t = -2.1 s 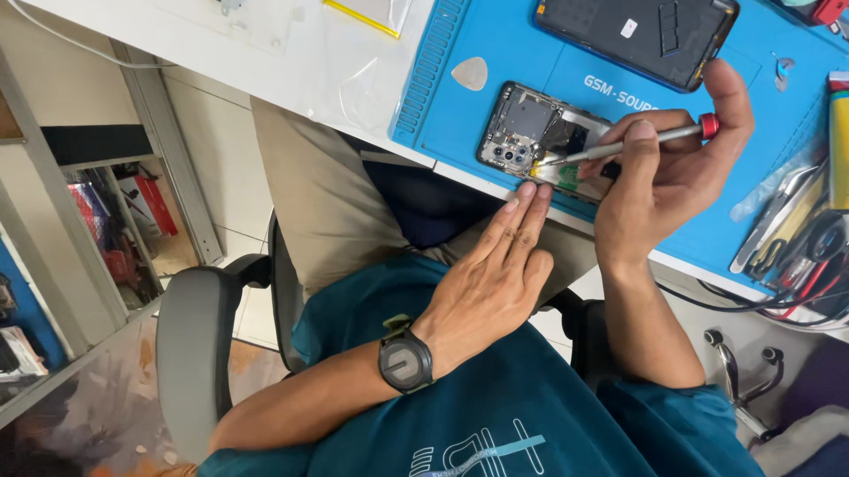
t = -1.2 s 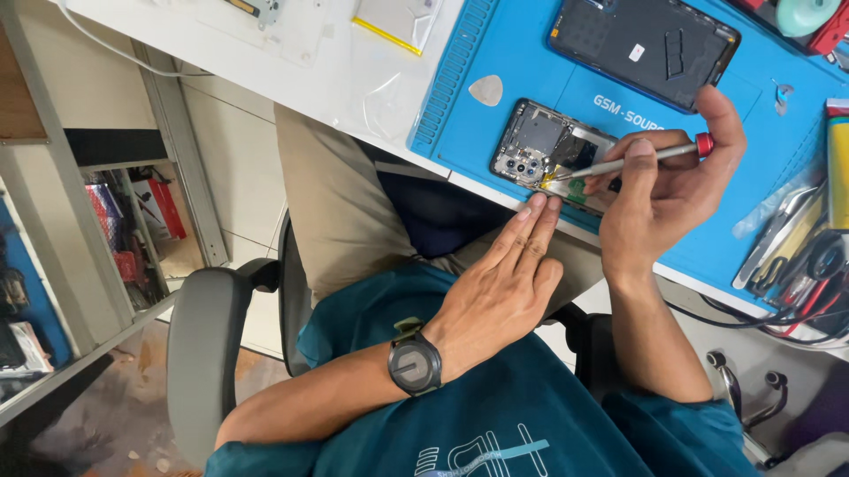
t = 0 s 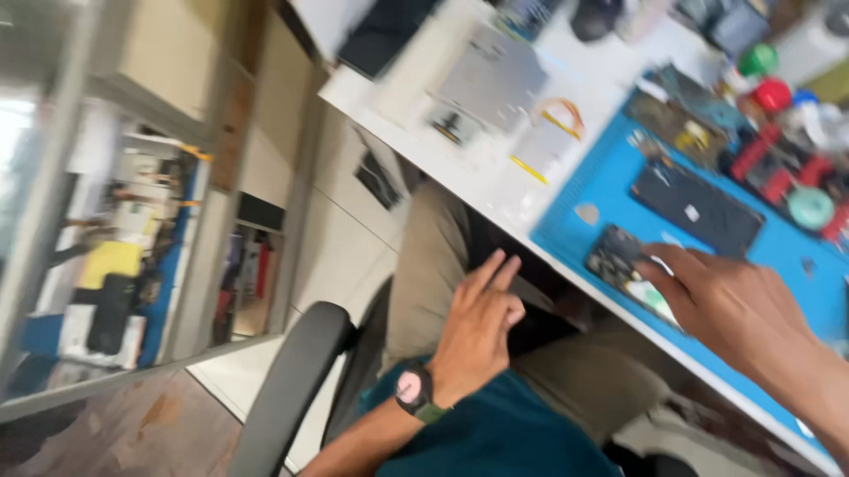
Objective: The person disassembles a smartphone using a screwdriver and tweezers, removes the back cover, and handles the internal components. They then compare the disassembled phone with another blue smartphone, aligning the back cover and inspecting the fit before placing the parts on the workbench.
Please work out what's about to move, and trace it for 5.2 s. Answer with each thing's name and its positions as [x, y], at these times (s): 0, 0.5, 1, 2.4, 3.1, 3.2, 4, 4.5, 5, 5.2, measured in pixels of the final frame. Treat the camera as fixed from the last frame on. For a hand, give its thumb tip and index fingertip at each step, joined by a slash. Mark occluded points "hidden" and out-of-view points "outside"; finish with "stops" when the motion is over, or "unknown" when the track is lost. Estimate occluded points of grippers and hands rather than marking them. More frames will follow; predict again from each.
silver screwdriver with red cap: hidden hidden hidden [698, 351] [709, 257] [706, 255] [670, 261] stops
left hand: [517, 321]/[520, 333] [497, 311]/[494, 306] [556, 312]/[553, 303] [633, 316]/[621, 328] [657, 357]/[640, 277] [654, 356]/[640, 278] [665, 399]/[689, 367] [661, 403]/[687, 372] [661, 400]/[686, 373] [646, 441]/[688, 371]

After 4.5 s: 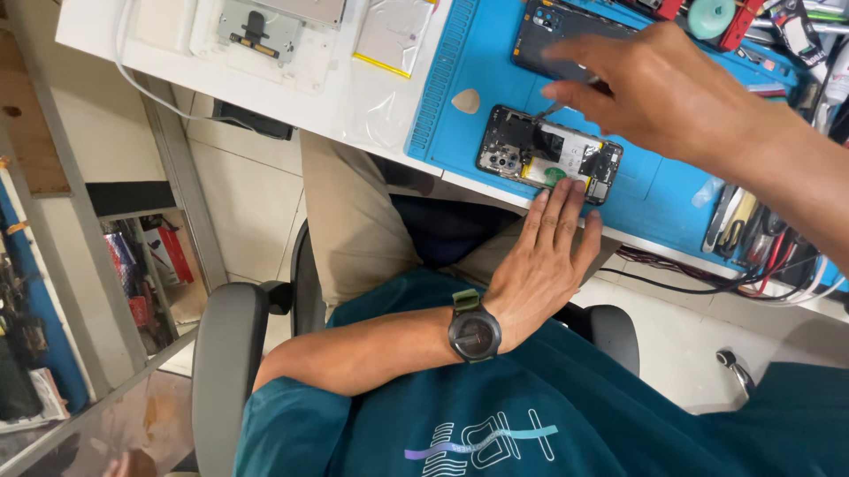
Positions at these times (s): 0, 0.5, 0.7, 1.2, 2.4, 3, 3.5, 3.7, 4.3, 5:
silver screwdriver with red cap: [553, 109] [553, 115] [556, 117] [701, 204] hidden [678, 205] stops
small black SIM tray: [623, 59] [623, 59] [623, 59] [623, 59] [612, 44] [456, 74] [428, 77] [433, 76] [486, 72] [663, 111]
small white SIM card: [590, 60] [590, 60] [590, 60] [590, 60] [555, 25] [428, 80] [419, 82] [423, 79] [469, 80] [641, 121]
left hand: [576, 257]/[593, 220] [575, 256]/[593, 220] [571, 290]/[594, 218] [488, 183]/[526, 92] [560, 33]/[554, 32] [415, 93]/[413, 62] [409, 92]/[399, 66] [408, 90]/[408, 69] [464, 100]/[462, 85] [540, 91]/outside
right hand: [564, 106]/[551, 47] [550, 110]/[533, 56] [567, 109]/[537, 60] [698, 220]/[701, 190] [600, 65]/[607, 50] [481, 86]/[478, 68] [455, 83]/[450, 74] [451, 84]/[444, 76] [478, 101]/[486, 52] [650, 130]/[674, 111]

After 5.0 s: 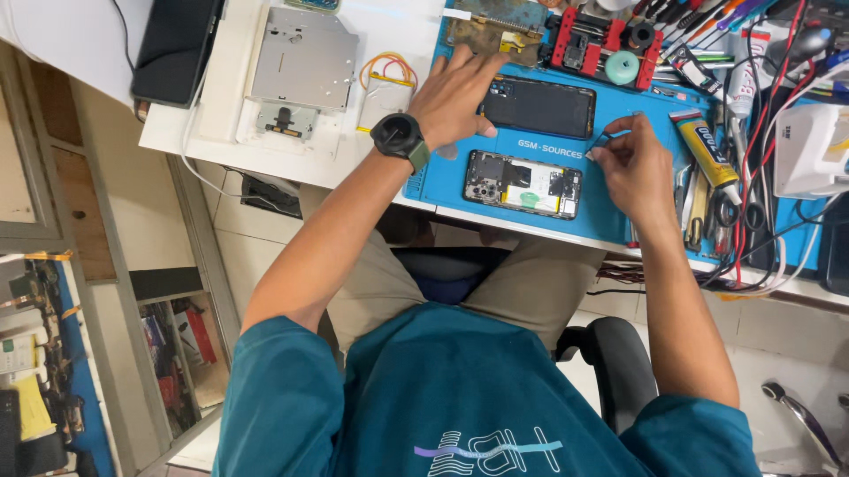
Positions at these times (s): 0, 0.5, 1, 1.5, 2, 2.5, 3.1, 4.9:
blue phone back cover with black inside: [537, 107] [521, 72] [559, 117] [532, 255] [507, 289] [510, 327] [476, 285] [218, 325]
left hand: [502, 141]/[516, 54] [473, 120]/[484, 42] [491, 160]/[506, 74] [465, 243]/[505, 195] [442, 268]/[466, 235] [441, 283]/[459, 243] [403, 243]/[430, 225] [52, 417]/[123, 294]
right hand: [597, 159]/[611, 142] [596, 162]/[605, 139] [628, 119]/[616, 92] [591, 294]/[572, 291] [564, 322]/[545, 316] [561, 350]/[547, 341] [533, 313]/[517, 315] [323, 274]/[308, 263]

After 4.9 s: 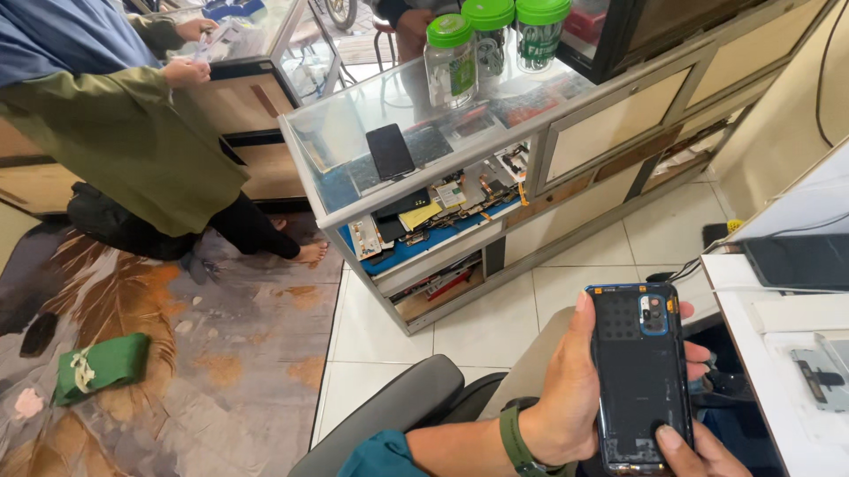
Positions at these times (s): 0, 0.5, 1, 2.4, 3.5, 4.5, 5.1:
blue phone back cover with black inside: [639, 378] [638, 372] [624, 363] [607, 348] [608, 344] [651, 373] [639, 363]
left hand: [582, 300]/[690, 321] [582, 293]/[688, 328] [579, 285]/[676, 322] [563, 280]/[651, 307] [567, 272]/[655, 304] [612, 303]/[705, 350] [603, 293]/[686, 338]
right hand: [664, 439]/[655, 415] [659, 435]/[652, 405] [664, 415]/[648, 392] [645, 396]/[626, 376] [643, 398]/[620, 379] [718, 333]/[703, 314] [716, 346]/[700, 357]

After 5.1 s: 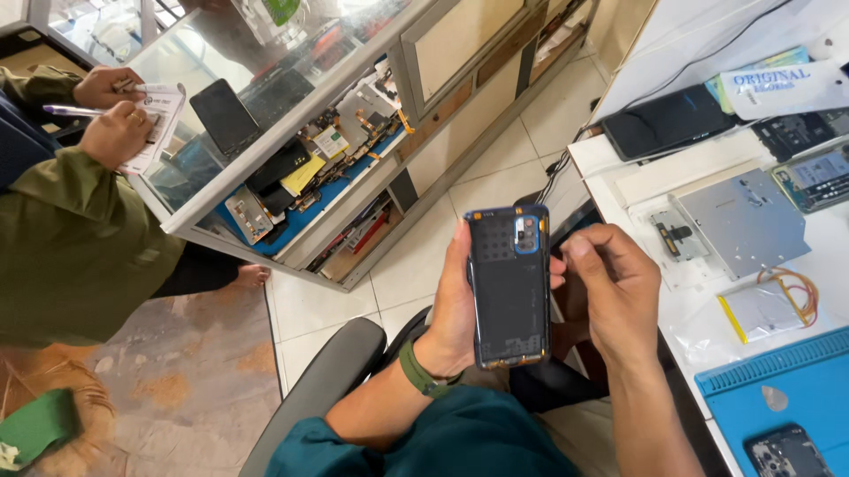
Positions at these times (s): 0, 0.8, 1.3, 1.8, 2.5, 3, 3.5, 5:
blue phone back cover with black inside: [509, 286] [607, 319] [597, 343] [585, 377] [539, 325] [513, 325] [509, 316] [477, 263]
left hand: [463, 225]/[547, 247] [583, 262]/[593, 245] [611, 384]/[628, 274] [568, 382]/[595, 351] [510, 289]/[531, 283] [511, 287]/[516, 279] [476, 267]/[505, 268] [513, 270]/[503, 258]
right hand: [579, 243]/[568, 257] [632, 381]/[607, 358] [607, 438]/[630, 400] [615, 349]/[623, 325] [554, 279]/[560, 275] [540, 274]/[544, 268] [547, 274]/[558, 259] [543, 314]/[549, 300]

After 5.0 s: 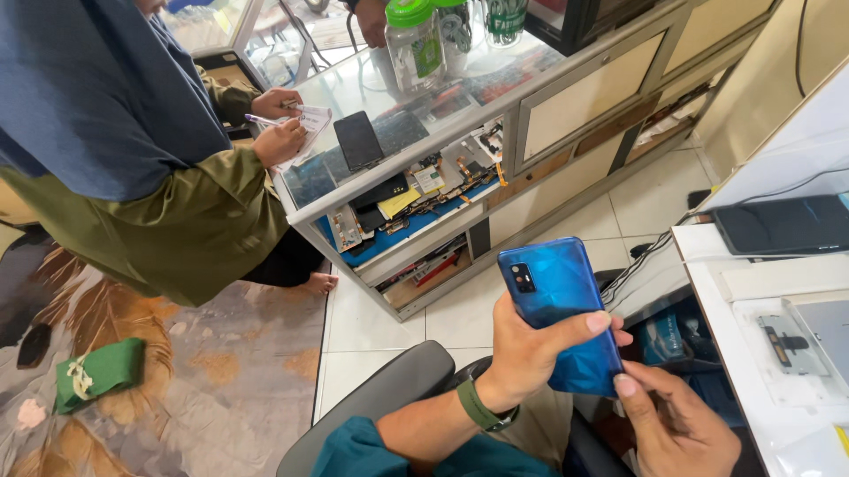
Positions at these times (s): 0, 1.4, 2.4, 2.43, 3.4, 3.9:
blue phone back cover with black inside: [562, 315] [711, 398] [702, 336] [701, 338] [697, 352] [672, 328]
left hand: [606, 326]/[593, 315] [698, 335]/[701, 316] [672, 336]/[716, 301] [675, 342]/[718, 302] [678, 313]/[744, 330] [711, 364]/[702, 308]
right hand: [619, 385]/[629, 373] [789, 380]/[782, 356] [694, 443]/[735, 414] [707, 441]/[731, 419] [719, 452]/[746, 435] [722, 431]/[765, 423]

